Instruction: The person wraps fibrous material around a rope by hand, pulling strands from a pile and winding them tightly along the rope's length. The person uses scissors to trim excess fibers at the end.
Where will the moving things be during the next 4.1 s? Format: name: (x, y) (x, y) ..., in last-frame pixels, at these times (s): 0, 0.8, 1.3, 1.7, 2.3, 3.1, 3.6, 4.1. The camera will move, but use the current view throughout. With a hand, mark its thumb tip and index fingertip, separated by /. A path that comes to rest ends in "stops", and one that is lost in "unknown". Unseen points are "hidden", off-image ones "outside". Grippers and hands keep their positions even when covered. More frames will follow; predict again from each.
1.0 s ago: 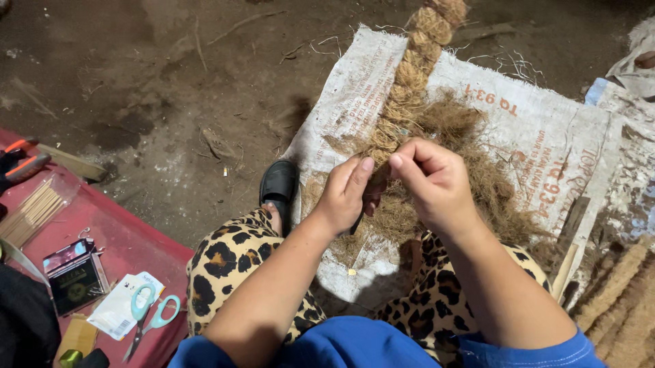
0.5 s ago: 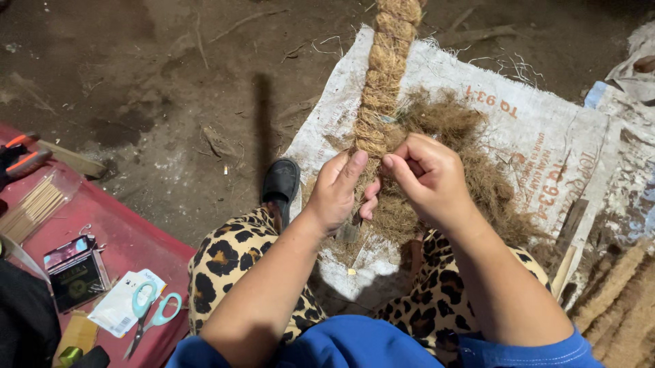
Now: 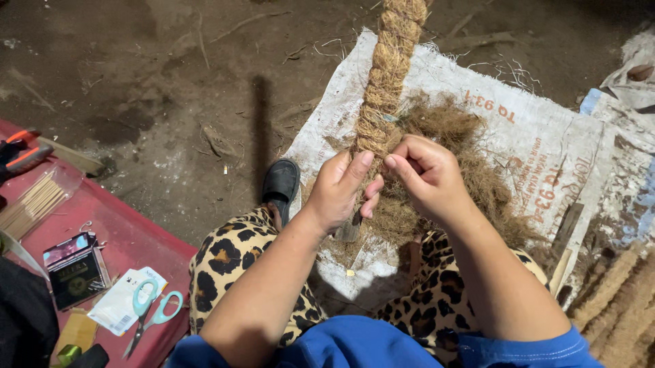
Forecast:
coir fiber-wrapped pole: (383, 92) (328, 95) (391, 117) (415, 128) (368, 101) (338, 147) (316, 165) (303, 165)
light blue-handled scissors: (147, 315) (147, 315) (147, 315) (165, 295) (157, 322) (385, 267) (368, 262) (373, 251)
left hand: (366, 154)/(379, 169) (330, 136)/(347, 147) (392, 140)/(389, 165) (420, 155)/(416, 172) (379, 148)/(386, 169) (344, 183)/(361, 191) (321, 223)/(341, 225) (310, 226)/(332, 228)
right hand: (390, 161)/(396, 170) (406, 155)/(408, 155) (374, 178)/(360, 166) (202, 286)/(181, 282) (173, 298)/(154, 300) (402, 287)/(363, 245) (382, 281)/(340, 245) (381, 266)/(356, 239)

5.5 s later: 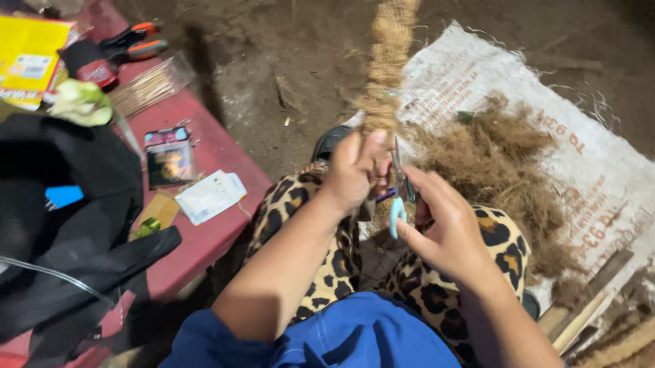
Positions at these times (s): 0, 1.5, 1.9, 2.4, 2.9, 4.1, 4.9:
coir fiber-wrapped pole: (384, 87) (437, 95) (423, 96) (418, 92) (429, 98) (433, 101) (426, 100)
light blue-handled scissors: (399, 190) (219, 206) stops
left hand: (381, 131)/(392, 142) (422, 154)/(428, 168) (410, 155)/(415, 170) (406, 152)/(413, 166) (409, 159)/(416, 174) (408, 161)/(421, 179) (402, 162)/(416, 179)
right hand: (394, 222)/(403, 164) (439, 181)/(445, 155) (426, 181)/(427, 178) (448, 191)/(449, 192) (466, 182)/(464, 181) (471, 158)/(469, 163) (436, 180)/(440, 179)

